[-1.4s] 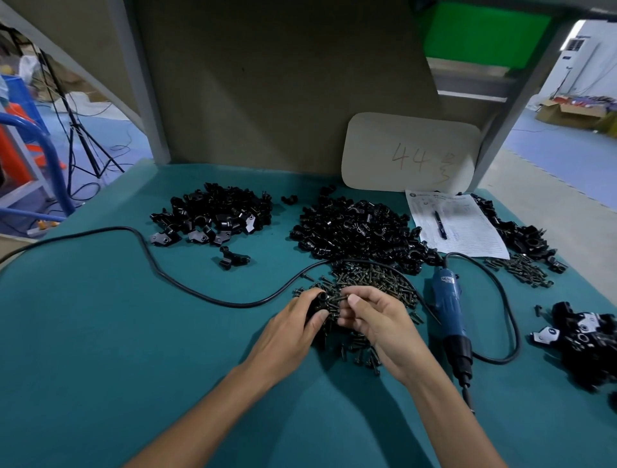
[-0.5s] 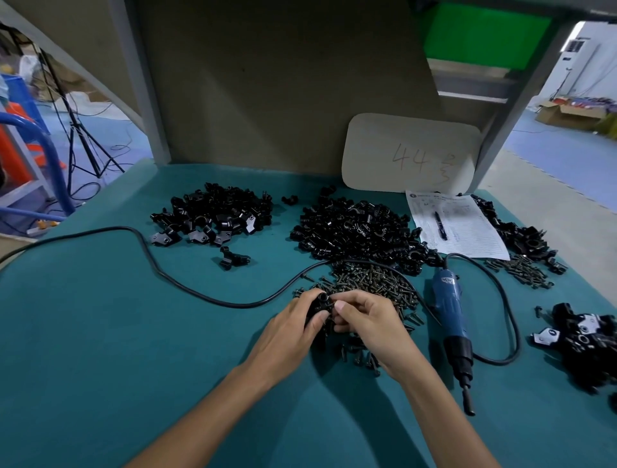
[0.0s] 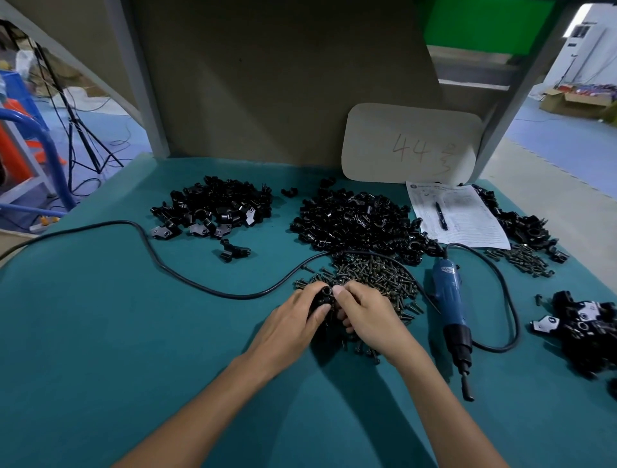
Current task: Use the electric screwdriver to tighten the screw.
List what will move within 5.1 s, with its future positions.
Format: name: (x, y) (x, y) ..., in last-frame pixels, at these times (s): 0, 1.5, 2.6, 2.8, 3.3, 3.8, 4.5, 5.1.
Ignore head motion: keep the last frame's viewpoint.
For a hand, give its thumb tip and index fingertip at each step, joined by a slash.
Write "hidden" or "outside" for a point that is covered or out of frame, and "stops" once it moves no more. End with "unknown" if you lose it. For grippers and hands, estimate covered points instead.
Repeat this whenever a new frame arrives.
black plastic part: (323, 300) (326, 303) (330, 310) stops
blue electric screwdriver: (453, 313) (462, 301) (433, 304) (431, 305) (430, 303) (432, 304) stops
left hand: (328, 303)/(330, 286) (331, 307)/(332, 288) (336, 315)/(335, 294) (336, 315)/(334, 294) (332, 312)/(332, 294) (333, 312)/(333, 297) stops
right hand: (335, 285)/(336, 307) (460, 284)/(452, 290) (447, 290)/(430, 292) (465, 290)/(430, 285) (464, 292)/(427, 289) (471, 294)/(431, 285) (439, 298)/(452, 291) (443, 293)/(453, 289)

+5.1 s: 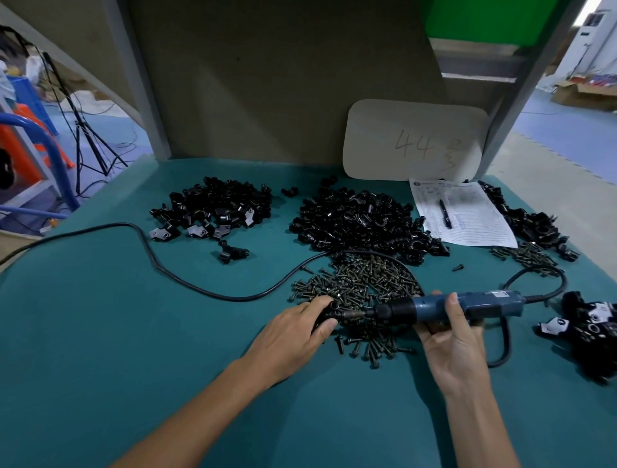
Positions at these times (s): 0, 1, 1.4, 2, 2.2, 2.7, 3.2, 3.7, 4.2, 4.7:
blue electric screwdriver: (436, 308) (440, 312) (441, 311) (442, 309) (440, 305) (437, 310) (436, 309) (437, 304) (436, 302) (480, 299)
right hand: (445, 295)/(456, 291) (515, 307)/(476, 292) unknown

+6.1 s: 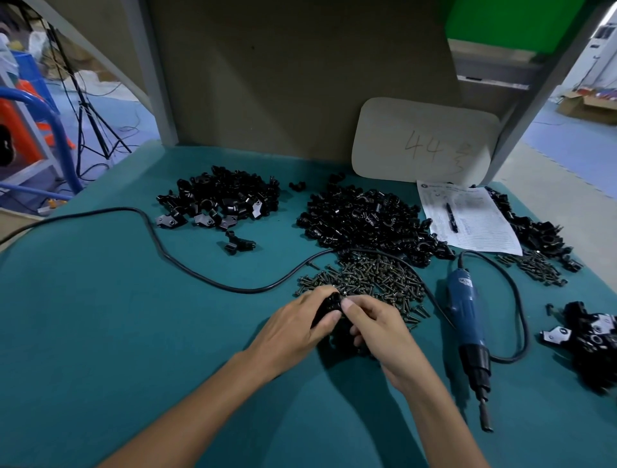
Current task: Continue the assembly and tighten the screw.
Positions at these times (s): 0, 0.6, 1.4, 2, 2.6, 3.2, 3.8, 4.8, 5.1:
black plastic part: (330, 308) (359, 240) (394, 200) (404, 197) (417, 197) (411, 203) (405, 209) (408, 222) (413, 224)
dark metal screw: hidden (381, 238) (436, 194) (448, 193) (464, 194) (500, 183) (470, 211) (454, 223) (458, 225)
left hand: (339, 311)/(340, 295) (387, 248)/(385, 210) (439, 206)/(451, 150) (453, 207)/(474, 147) (473, 207)/(487, 154) (457, 213)/(464, 168) (446, 224)/(450, 181) (444, 229)/(452, 198) (453, 235)/(468, 190)
right hand: (344, 301)/(335, 305) (400, 235)/(384, 244) (472, 193)/(427, 209) (490, 184)/(435, 206) (510, 196)/(449, 210) (534, 195)/(490, 177) (505, 230)/(498, 199) (456, 248)/(468, 204) (463, 247)/(473, 207)

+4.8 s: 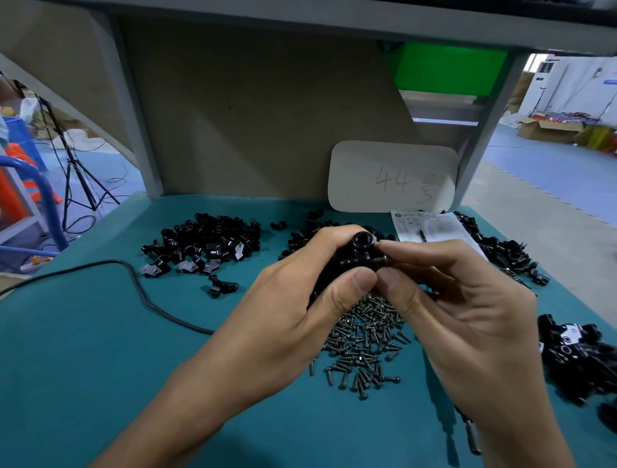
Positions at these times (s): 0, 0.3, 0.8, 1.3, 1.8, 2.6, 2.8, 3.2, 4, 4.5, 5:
black plastic part: (345, 262) (348, 264) (348, 263) (348, 265) (349, 267) (352, 270) (351, 270) (354, 272) (311, 325) (318, 345) (318, 347)
blue electric screwdriver: (465, 417) (465, 417) (465, 417) (465, 417) (465, 417) (465, 417) (465, 417) (460, 376) (456, 352) (437, 329) (421, 329)
dark metal screw: (380, 261) (383, 262) (378, 263) (380, 269) (376, 269) (381, 272) (377, 272) (377, 276) hidden hidden hidden
right hand: (385, 281)/(388, 245) (389, 280)/(390, 247) (387, 278)/(388, 245) (391, 279)/(392, 248) (385, 284)/(383, 253) (399, 278)/(388, 257) (394, 275)/(382, 265) (395, 278)/(384, 270) (438, 333)/(448, 341) (476, 299)/(449, 311) (448, 301)/(428, 310)

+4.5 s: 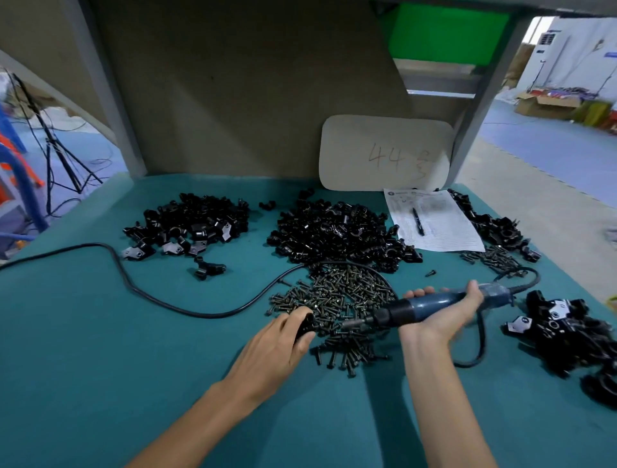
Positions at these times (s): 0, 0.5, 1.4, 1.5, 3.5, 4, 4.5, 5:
blue electric screwdriver: (427, 307) (411, 307) (412, 301) (410, 298) hidden hidden (407, 287) (409, 278)
left hand: (313, 332)/(314, 310) (314, 334)/(313, 311) (311, 329)/(310, 318) (311, 329)/(310, 318) (307, 327)/(304, 316) (309, 331)/(301, 323) (307, 323)/(295, 329) (310, 329)/(305, 335)
right hand: (467, 276)/(439, 289) (439, 279)/(418, 288) (441, 291)/(419, 286) (440, 288)/(418, 284) unknown

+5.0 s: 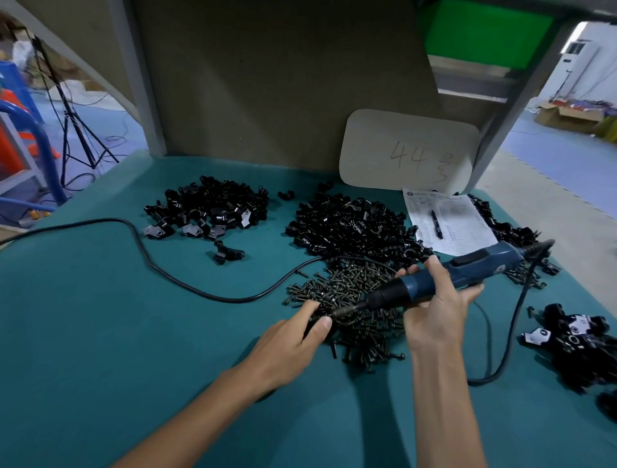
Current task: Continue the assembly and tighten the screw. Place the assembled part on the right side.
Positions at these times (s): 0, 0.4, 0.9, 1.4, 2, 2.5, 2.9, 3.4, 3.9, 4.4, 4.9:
black plastic part: (316, 318) (320, 316) (327, 318) (328, 315) (316, 311) (319, 311) (319, 312) (328, 304) (354, 280) (332, 278) (389, 248)
blue electric screwdriver: (434, 280) (443, 282) (445, 291) (448, 290) (461, 296) (480, 318) (484, 325) (462, 338) (474, 336) stops
left hand: (332, 322)/(325, 328) (335, 317)/(327, 325) (338, 325)/(331, 321) (342, 320)/(331, 321) (328, 315)/(322, 314) (331, 317)/(323, 316) (332, 317)/(325, 318) (343, 308)/(336, 306) (367, 287)/(357, 279) (348, 284)/(341, 283) (418, 271)/(397, 227)
right hand: (421, 258)/(479, 262) (476, 252)/(454, 258) (461, 262)/(464, 274) (466, 261)/(467, 273) (459, 268)/(492, 279) (469, 290)/(501, 290) (472, 293)/(507, 307) (453, 313)/(492, 307) (386, 272)/(383, 273) (368, 286)/(365, 263) (424, 252)/(407, 215)

